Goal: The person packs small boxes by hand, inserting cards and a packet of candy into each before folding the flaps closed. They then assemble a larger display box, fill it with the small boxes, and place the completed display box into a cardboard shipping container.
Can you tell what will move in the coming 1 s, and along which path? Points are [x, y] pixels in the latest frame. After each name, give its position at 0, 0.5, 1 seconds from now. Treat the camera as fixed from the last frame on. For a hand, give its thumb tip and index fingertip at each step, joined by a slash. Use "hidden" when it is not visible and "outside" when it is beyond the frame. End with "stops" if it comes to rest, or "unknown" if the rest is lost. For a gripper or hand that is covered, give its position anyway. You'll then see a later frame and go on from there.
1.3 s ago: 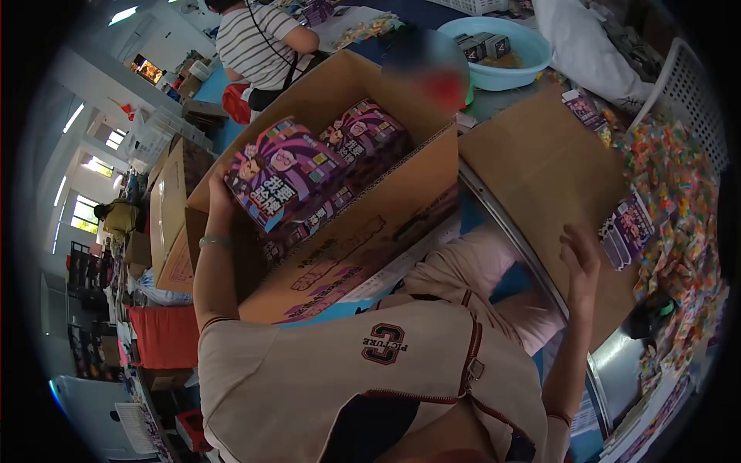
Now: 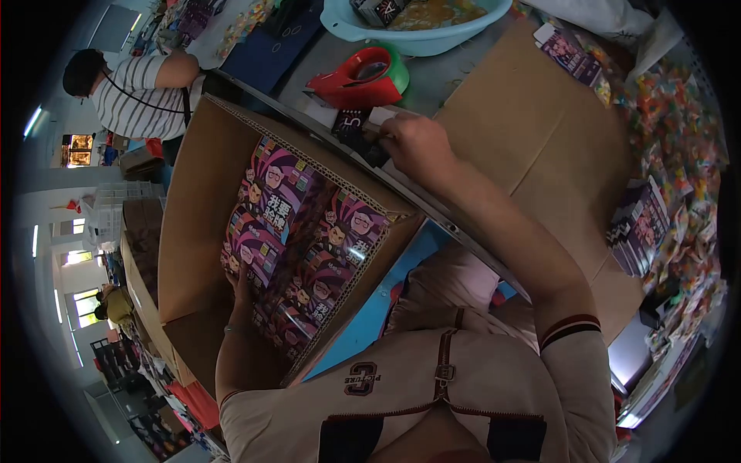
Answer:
purple printed display box: [266, 213] [270, 211] [351, 409]
left hand: [243, 257]/[239, 260] [240, 262]/[231, 269] [396, 420]/[409, 384]
right hand: [385, 142]/[383, 136] [379, 135]/[381, 131] [610, 296]/[598, 287]

